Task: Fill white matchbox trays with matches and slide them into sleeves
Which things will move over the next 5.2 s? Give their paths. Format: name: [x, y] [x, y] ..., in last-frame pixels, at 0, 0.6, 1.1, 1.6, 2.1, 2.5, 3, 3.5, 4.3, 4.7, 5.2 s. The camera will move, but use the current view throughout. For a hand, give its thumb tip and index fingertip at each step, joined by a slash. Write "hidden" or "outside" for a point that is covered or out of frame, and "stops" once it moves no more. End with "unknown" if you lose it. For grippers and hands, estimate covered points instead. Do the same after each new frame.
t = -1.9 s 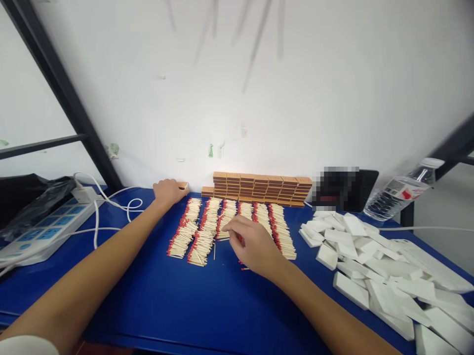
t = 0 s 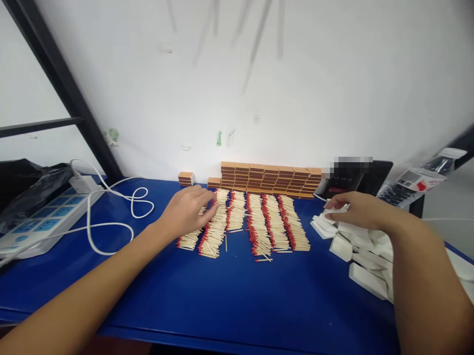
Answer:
white matchbox tray: [335, 210] [247, 204] [237, 220] [234, 207] [235, 210] [237, 216] [245, 226] [246, 228] [238, 214] [239, 217] [240, 218]
pinch of red-tipped matches: [264, 260] [264, 260] [264, 260] [264, 260] [262, 260] [260, 244] [247, 227] [247, 229] hidden hidden hidden
left hand: [218, 205]/[214, 204] [230, 212]/[235, 192] [233, 221]/[236, 211] [229, 215]/[229, 202] [231, 218]/[229, 203] [234, 224]/[234, 210] [243, 239]/[242, 219] [241, 241]/[243, 221] [233, 224]/[233, 209] [233, 226]/[235, 210] [233, 228]/[236, 213]
right hand: [325, 215]/[328, 212] [260, 214]/[255, 218] [256, 227]/[248, 233] [261, 243]/[272, 246] [273, 258]/[271, 263] [266, 249]/[269, 250] [249, 234]/[254, 238] [255, 236]/[258, 240] [277, 246]/[280, 249] [276, 250]/[277, 254] [272, 251]/[273, 251]

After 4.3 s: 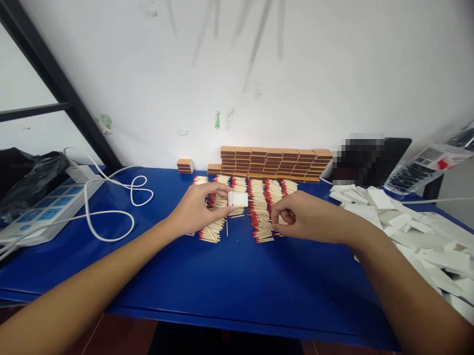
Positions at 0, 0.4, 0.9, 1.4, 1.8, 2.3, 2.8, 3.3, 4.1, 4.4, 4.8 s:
white matchbox tray: [238, 199] [239, 202] [240, 203] [245, 215] [245, 212] [240, 202] stops
pinch of red-tipped matches: hidden [264, 231] [263, 230] [248, 215] [246, 213] hidden hidden hidden hidden hidden hidden
pinch of red-tipped matches: hidden hidden hidden hidden hidden hidden [264, 227] [261, 215] hidden hidden hidden
left hand: [232, 208]/[232, 193] [232, 211]/[234, 195] [233, 213]/[235, 198] [240, 225]/[245, 207] [241, 221]/[243, 204] [236, 210]/[234, 196] [237, 211]/[236, 198] [238, 215]/[240, 200] [238, 212]/[235, 196] stops
right hand: [278, 229]/[281, 232] [277, 234]/[278, 238] [272, 235]/[273, 234] [257, 220]/[259, 223] [257, 213]/[258, 217] [274, 229]/[275, 231] [278, 232]/[278, 233] [270, 221]/[271, 222] [269, 213]/[272, 217] [270, 226]/[274, 228] [270, 226]/[273, 228]

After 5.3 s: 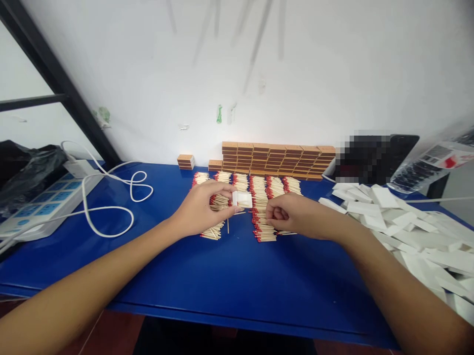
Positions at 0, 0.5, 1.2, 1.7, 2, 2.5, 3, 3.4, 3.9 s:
white matchbox tray: [242, 199] [242, 202] [249, 209] [246, 204] [241, 197] [241, 198] [242, 201] stops
pinch of red-tipped matches: [263, 219] [262, 212] [252, 208] [248, 205] hidden hidden hidden hidden hidden
left hand: [239, 208]/[237, 192] [240, 211]/[239, 195] [247, 219]/[247, 203] [243, 213]/[243, 197] [238, 205]/[235, 189] [240, 207]/[237, 191] [240, 209]/[239, 193] stops
right hand: [271, 225]/[276, 226] [269, 221]/[273, 222] [258, 211]/[259, 211] [262, 202]/[264, 207] [273, 225]/[276, 227] [274, 246]/[272, 246] [273, 247]/[271, 243] [272, 244]/[269, 240] [269, 242]/[266, 239]

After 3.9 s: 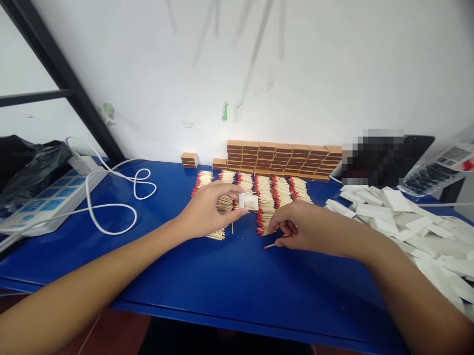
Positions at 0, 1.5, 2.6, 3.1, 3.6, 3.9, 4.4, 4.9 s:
white matchbox tray: [249, 202] [249, 202] [250, 204] [253, 208] [241, 184] [243, 188] [240, 184] [245, 192]
pinch of red-tipped matches: hidden [274, 224] [263, 220] [256, 208] hidden hidden hidden hidden
red-tipped match: hidden hidden hidden hidden [244, 212] [242, 213] [240, 216] [249, 194]
left hand: [246, 210]/[246, 195] [248, 211]/[247, 196] [248, 214]/[248, 198] [252, 220]/[253, 202] [241, 195]/[234, 181] [241, 196]/[237, 183] [238, 191]/[233, 180] [244, 201]/[240, 188]
right hand: [275, 243]/[272, 239] [285, 233]/[288, 235] [269, 230]/[271, 231] [260, 209]/[262, 213] [254, 213]/[251, 214] [247, 215]/[242, 216] [245, 215]/[245, 220] [258, 193]/[259, 196]

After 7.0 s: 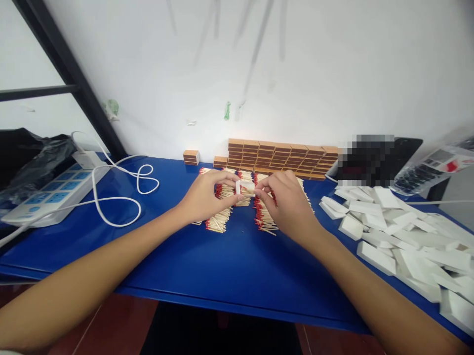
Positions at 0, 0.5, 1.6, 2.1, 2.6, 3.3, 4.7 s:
white matchbox tray: [246, 187] [243, 184] [244, 187] [244, 187] [256, 208] stops
pinch of red-tipped matches: hidden [270, 233] [266, 234] [262, 234] [263, 210] [257, 204] hidden
left hand: [239, 193]/[237, 180] [241, 192]/[236, 179] [242, 195]/[239, 184] [243, 196]/[239, 183] [253, 217]/[252, 201] [252, 210]/[250, 196] [255, 213]/[253, 198]
right hand: [259, 193]/[259, 198] [273, 227]/[279, 229] [279, 237]/[279, 242] [279, 239]/[278, 242] [274, 217]/[278, 221] [267, 202]/[269, 206] [262, 207]/[259, 209]

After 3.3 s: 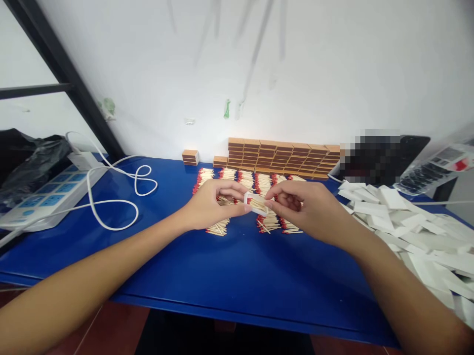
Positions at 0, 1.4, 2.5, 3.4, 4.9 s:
white matchbox tray: [256, 204] [256, 205] [248, 192] [246, 197] [247, 200]
left hand: [253, 210]/[250, 196] [256, 214]/[254, 198] [245, 198]/[242, 186] [245, 204]/[244, 189] [246, 207]/[246, 193]
right hand: [269, 202]/[270, 206] [263, 208]/[260, 209] [277, 230]/[280, 235] [276, 223]/[279, 228] [283, 233]/[284, 236]

